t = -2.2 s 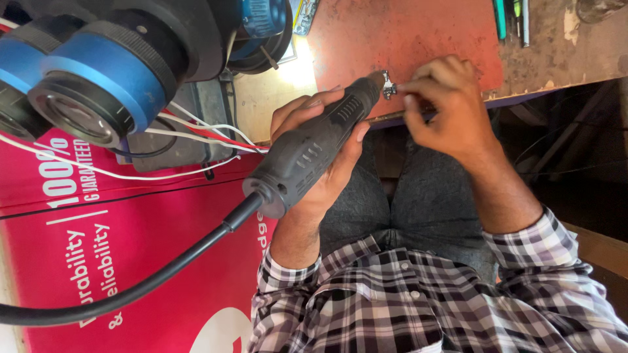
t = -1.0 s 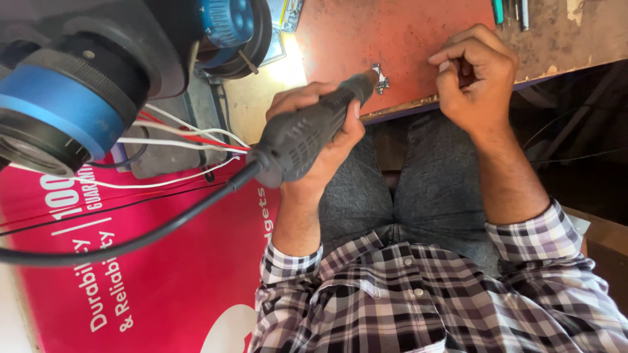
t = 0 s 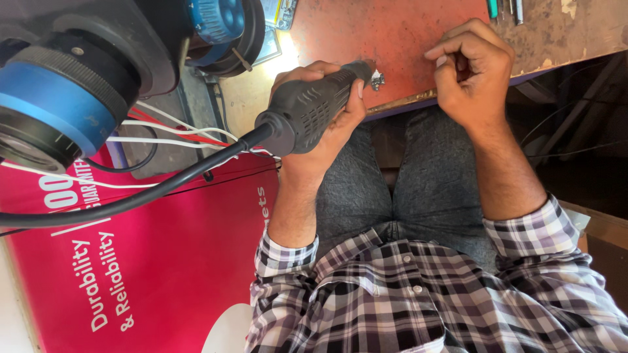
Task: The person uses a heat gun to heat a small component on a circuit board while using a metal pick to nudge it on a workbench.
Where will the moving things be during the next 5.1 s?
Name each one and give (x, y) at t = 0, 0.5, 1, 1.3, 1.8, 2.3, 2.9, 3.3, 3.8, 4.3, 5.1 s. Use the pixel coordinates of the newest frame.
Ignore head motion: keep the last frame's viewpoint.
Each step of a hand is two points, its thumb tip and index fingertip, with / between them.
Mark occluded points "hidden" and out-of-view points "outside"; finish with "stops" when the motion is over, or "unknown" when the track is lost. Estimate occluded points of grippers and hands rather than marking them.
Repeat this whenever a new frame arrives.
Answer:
dark grey heat gun: (316, 105) (318, 102) (318, 100) (317, 100) (319, 100) (320, 96) (321, 95) (319, 96) (278, 128) (280, 133) (294, 137)
slim metal pick: (519, 11) (519, 11) (519, 11) (519, 11) (519, 11) (519, 11) (519, 11) (519, 11) hidden hidden (433, 105)
left hand: (363, 87)/(322, 70) (363, 85)/(325, 67) (367, 85)/(327, 66) (367, 86)/(326, 67) (368, 86)/(329, 68) (371, 80)/(331, 60) (371, 82)/(335, 62) (371, 82)/(333, 63) (313, 106)/(261, 113) (308, 117)/(258, 122) (327, 115)/(274, 123)
right hand: (447, 57)/(435, 62) (449, 56)/(436, 61) (448, 55)/(436, 61) (449, 56)/(436, 60) (450, 57)/(437, 62) (449, 57)/(437, 62) (450, 57)/(437, 61) (450, 58)/(438, 63) outside outside (406, 82)/(412, 72)

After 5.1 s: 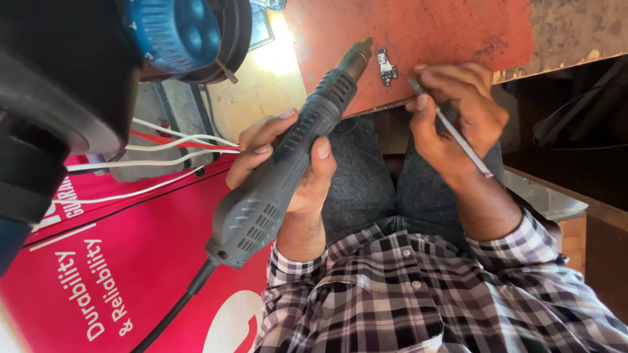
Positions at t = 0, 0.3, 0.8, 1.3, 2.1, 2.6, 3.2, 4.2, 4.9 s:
dark grey heat gun: (289, 165) (297, 163) (298, 163) (300, 162) (304, 161) (312, 140) (314, 132) (312, 126) (279, 145)
slim metal pick: (447, 125) (436, 119) (437, 117) (434, 116) (444, 110) (449, 109) (449, 108) (449, 108) (441, 110)
left hand: (326, 138)/(265, 149) (341, 132)/(279, 141) (343, 133)/(282, 139) (345, 132)/(284, 139) (349, 132)/(291, 137) (365, 115)/(314, 106) (367, 102)/(317, 91) (367, 95)/(317, 89) (327, 111)/(267, 115)
right hand: (418, 92)/(425, 80) (412, 86)/(411, 81) (414, 86)/(411, 80) (407, 87)/(407, 82) (419, 94)/(424, 78) (428, 88)/(440, 81) (427, 88)/(439, 82) (426, 86)/(437, 82) (417, 92)/(423, 88)

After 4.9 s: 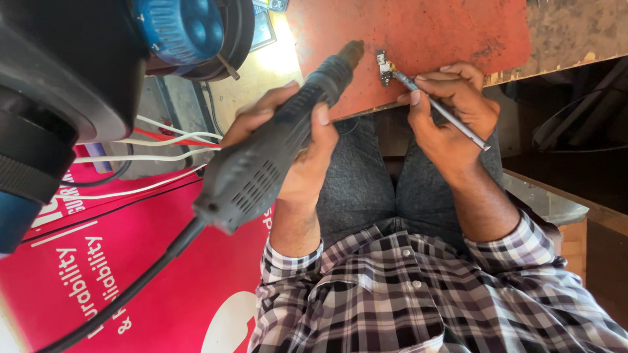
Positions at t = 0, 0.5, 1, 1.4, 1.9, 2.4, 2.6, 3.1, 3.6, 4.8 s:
left hand: (325, 107)/(266, 110) (316, 115)/(258, 121) stops

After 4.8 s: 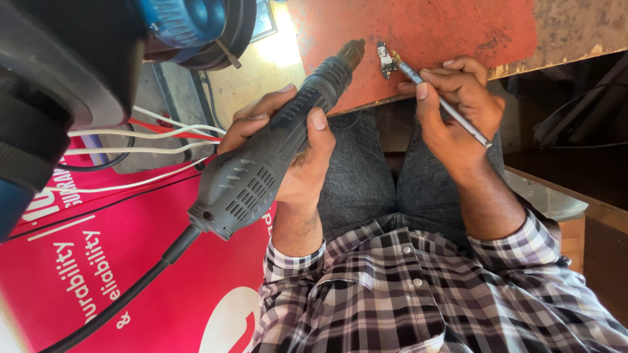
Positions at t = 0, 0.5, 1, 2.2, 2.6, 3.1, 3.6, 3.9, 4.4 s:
dark grey heat gun: (274, 145) (274, 145) (278, 145) (281, 147) (286, 146) (303, 124) (304, 112) stops
left hand: (320, 112)/(260, 118) (321, 112)/(262, 119) (325, 112)/(267, 117) (327, 114)/(269, 119) (334, 115)/(274, 117) (359, 95)/(309, 85) (361, 84)/(315, 75) stops
right hand: (420, 84)/(425, 79) (415, 84)/(421, 82) (408, 89)/(416, 81) (409, 90)/(415, 82) (425, 79)/(430, 78) (433, 78)/(436, 77) stops

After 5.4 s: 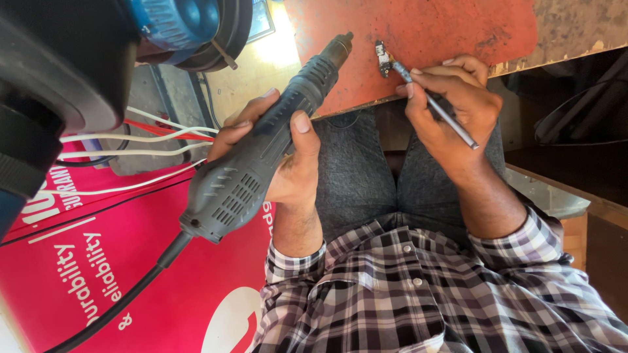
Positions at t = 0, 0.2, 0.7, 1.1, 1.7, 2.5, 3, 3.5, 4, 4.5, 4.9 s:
dark grey heat gun: (262, 145) (262, 145) (264, 144) (265, 143) (267, 145) (268, 145) (268, 145) (269, 143) (275, 142) (294, 120) (297, 110)
slim metal pick: (433, 103) (430, 105) (440, 98) (434, 100) (437, 101) (433, 102) (441, 100) (435, 98) (446, 97) stops
left hand: (301, 116)/(243, 125) (302, 115)/(244, 124) (305, 114)/(248, 123) (307, 113)/(248, 122) (308, 115)/(249, 123) (308, 115)/(249, 123) (309, 115)/(249, 123) (312, 114)/(251, 121) (318, 113)/(257, 119) (350, 92)/(298, 84) (354, 80)/(305, 71)
right hand: (411, 85)/(415, 77) (406, 90)/(412, 82) (419, 78)/(423, 76) (412, 82)/(415, 79) (415, 82)/(421, 82) (410, 88)/(416, 82) (421, 77)/(423, 77) (412, 81)/(415, 76) (426, 76)/(431, 72) (435, 72)/(436, 76) (435, 73)/(437, 77)

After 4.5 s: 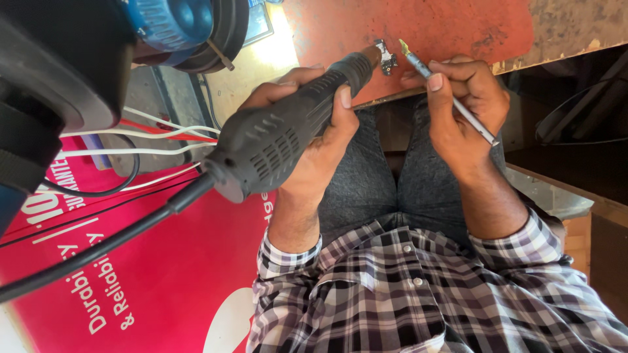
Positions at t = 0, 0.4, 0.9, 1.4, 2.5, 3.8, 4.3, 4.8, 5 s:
dark grey heat gun: (292, 121) (295, 111) (277, 127) (243, 146) (252, 146) (253, 151) (255, 155) stops
slim metal pick: (449, 96) (449, 96) (446, 100) (439, 96) (433, 99) (423, 77) (414, 60) (423, 46) (421, 46)
left hand: (349, 92)/(296, 84) (353, 80)/(303, 71) (322, 96)/(266, 92) (271, 120)/(220, 129) (285, 120)/(231, 127) (286, 126)/(229, 134) (290, 129)/(233, 138) stops
right hand: (434, 72)/(435, 76) (434, 73)/(436, 76) (426, 76)/(425, 77) (418, 78)/(419, 80) (415, 80)/(416, 75) (390, 79)/(405, 61) (398, 62)/(394, 49) (406, 60)/(406, 56) (408, 60)/(402, 47)

